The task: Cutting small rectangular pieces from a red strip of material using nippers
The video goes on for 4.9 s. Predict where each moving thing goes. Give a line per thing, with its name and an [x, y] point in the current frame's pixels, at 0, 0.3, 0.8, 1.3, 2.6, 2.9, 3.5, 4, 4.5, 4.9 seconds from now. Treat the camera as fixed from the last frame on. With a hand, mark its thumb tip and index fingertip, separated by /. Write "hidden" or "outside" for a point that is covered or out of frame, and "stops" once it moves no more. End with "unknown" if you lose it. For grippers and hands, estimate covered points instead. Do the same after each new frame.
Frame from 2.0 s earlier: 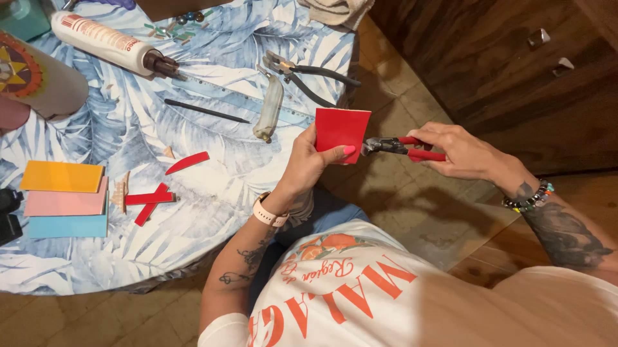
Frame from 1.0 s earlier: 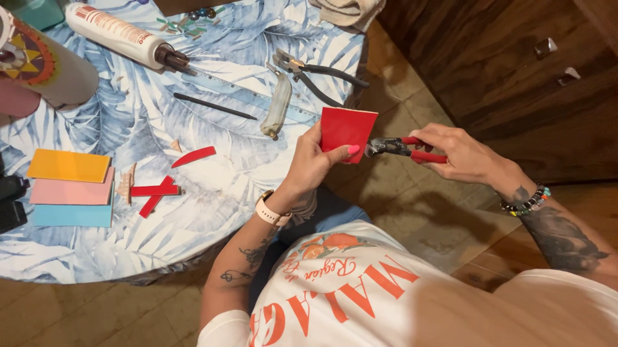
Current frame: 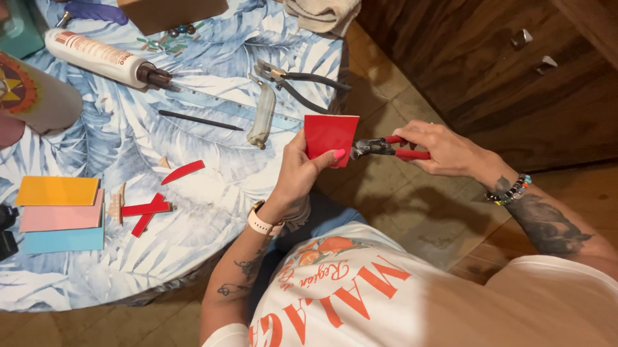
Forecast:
red square tile: [330, 138] [331, 139] [324, 138] [222, 185] [50, 220] stops
red-handled nippers: [390, 147] [390, 148] [387, 142] [318, 120] [273, 54] [273, 77] [265, 59] [274, 59] stops
thin black pen: [201, 120] [201, 120] [201, 120] [201, 120] [201, 120] [215, 135] [153, 114] [128, 193] [90, 242] [93, 227]
black pen cap: hidden hidden hidden hidden hidden hidden hidden hidden [164, 207] [172, 157]
left hand: [341, 147]/[330, 135] [344, 149]/[330, 137] [337, 147]/[325, 136] [231, 196]/[215, 178] [124, 203]/[119, 193] [190, 138]/[183, 130] [152, 145]/[132, 119] [139, 199]/[130, 184] [45, 302]/[56, 263] [70, 276]/[80, 259]
right hand: [406, 161]/[394, 135] [405, 159]/[396, 137] [402, 153]/[390, 134] [312, 140]/[286, 137] [266, 82]/[266, 71] [263, 113]/[258, 98] [261, 78]/[277, 51] [182, 192]/[177, 188] [164, 213]/[159, 210] [179, 154]/[163, 145]

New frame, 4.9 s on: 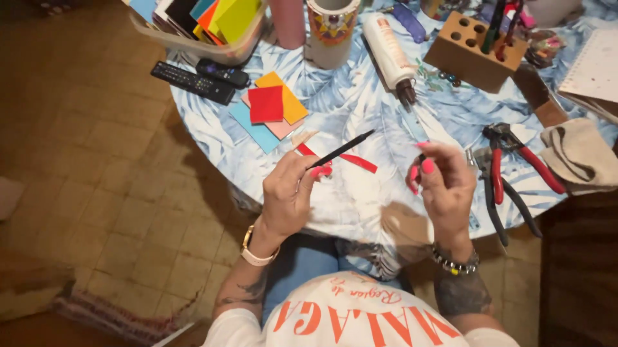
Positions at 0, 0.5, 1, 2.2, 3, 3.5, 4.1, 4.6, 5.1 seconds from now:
thin black pen: [340, 150] [350, 168] [354, 168] [377, 185] [389, 132] hidden hidden hidden hidden
black pen cap: [421, 159] [403, 155] [395, 157] hidden hidden hidden hidden hidden hidden
clear blue ruler: [421, 135] [421, 135] [421, 135] [421, 135] [421, 135] [421, 135] [421, 135] [414, 147] [393, 93]
left hand: [319, 169]/[325, 163] [319, 185]/[323, 177] [320, 184]/[324, 177] [339, 197]/[344, 191] [349, 161]/[335, 134] [334, 175]/[328, 162] [342, 178]/[337, 168] [342, 184]/[340, 173] [339, 185]/[337, 178]
right hand: [431, 163]/[423, 147] [412, 156]/[403, 150] [406, 155]/[394, 152] [407, 167]/[411, 171] [423, 114]/[422, 123] unknown

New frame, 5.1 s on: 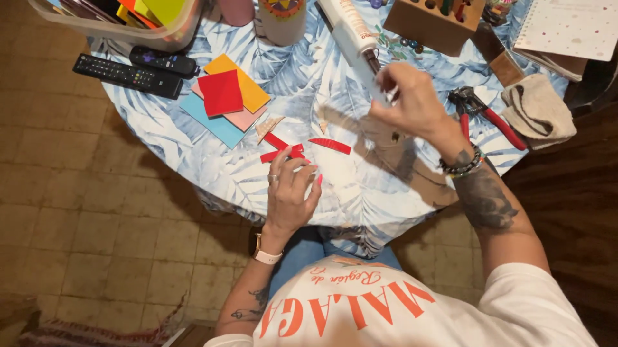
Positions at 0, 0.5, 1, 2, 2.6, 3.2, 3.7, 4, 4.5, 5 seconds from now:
translucent glass cutter: [394, 138] [394, 138] [394, 138] [394, 138] [409, 103] [431, 85] stops
left hand: [317, 175]/[314, 168] [316, 165]/[312, 156] [312, 154]/[310, 146] [340, 170]/[340, 143] [301, 190]/[306, 181] [308, 188]/[304, 164] [295, 137]/[324, 123] [285, 138]/[321, 125] [286, 140]/[320, 127] [286, 131]/[283, 122]
right hand: [378, 98]/[380, 89] outside outside [397, 177]/[344, 129] [416, 81]/[422, 77] [323, 126]/[326, 122] [319, 151]/[323, 127] [329, 148]/[337, 109] [324, 148]/[330, 119] [326, 128]/[332, 119]

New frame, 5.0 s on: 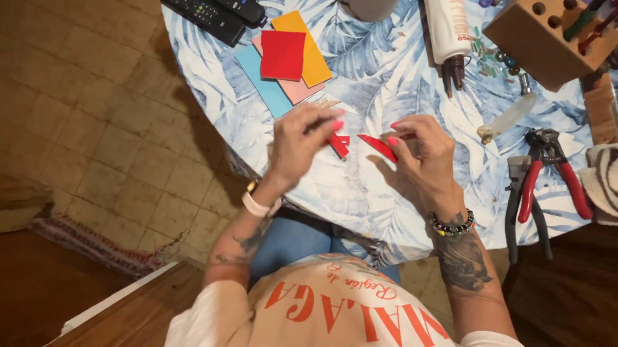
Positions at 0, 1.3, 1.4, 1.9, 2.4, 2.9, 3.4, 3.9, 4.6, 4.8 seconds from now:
red-handled nippers: [547, 165] [547, 165] [547, 165] [547, 165] [547, 165] [547, 165] [549, 172] [540, 175] [507, 148] [488, 139]
curved pointed red strip: [378, 147] [379, 149] [380, 148] [375, 145] [346, 146] [321, 139] [297, 132] stops
red strip with beige backing: [326, 104] [324, 106] [323, 100] [341, 121] [347, 129] [362, 130] [396, 156] [386, 145] [402, 109] [388, 87]
left hand: [341, 125]/[340, 114] [313, 115]/[310, 110] [314, 113]/[310, 107] [337, 125]/[334, 122] [340, 130]/[340, 125] [350, 127]/[356, 126] [394, 152]/[388, 151] [389, 145]/[387, 138] [407, 112]/[400, 99] [394, 90]/[387, 80]
right hand: [387, 137]/[395, 128] [393, 134]/[397, 133] [393, 134]/[398, 133] [390, 145]/[394, 134] [344, 158]/[349, 140] [428, 166]/[439, 149] [512, 192]/[566, 196] [523, 194]/[571, 189] [474, 173]/[493, 152] [457, 164]/[455, 155]

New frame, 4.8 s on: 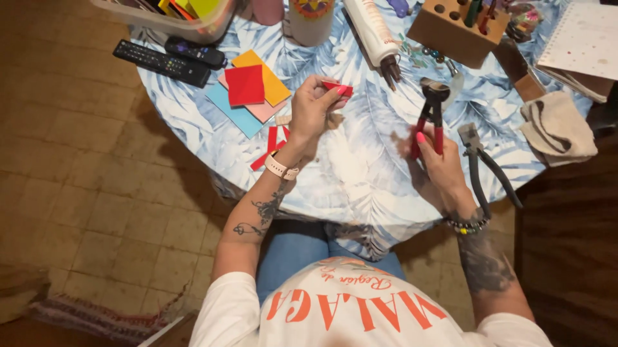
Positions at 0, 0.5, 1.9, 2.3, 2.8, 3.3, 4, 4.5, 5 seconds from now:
red-handled nippers: [432, 113] [382, 93] [381, 108] stops
red strip with beige backing: [337, 89] [329, 92] [339, 97] [339, 98] [341, 100] [340, 100] [339, 97] [343, 98] [344, 101]
left hand: [341, 89]/[335, 83] [328, 88]/[326, 85] [341, 95]/[339, 90] [341, 95]/[339, 91] [341, 96]/[341, 93] [339, 97]/[339, 93] [336, 91]/[337, 90] [341, 93]/[343, 91] [341, 95]/[342, 93]
right hand: [409, 136]/[406, 130] [390, 114]/[388, 91] [396, 125]/[394, 104] [399, 126]/[394, 108] [395, 126]/[394, 111] [394, 125]/[395, 113] [391, 121]/[391, 103] [393, 124]/[391, 103] [393, 126]/[392, 105]

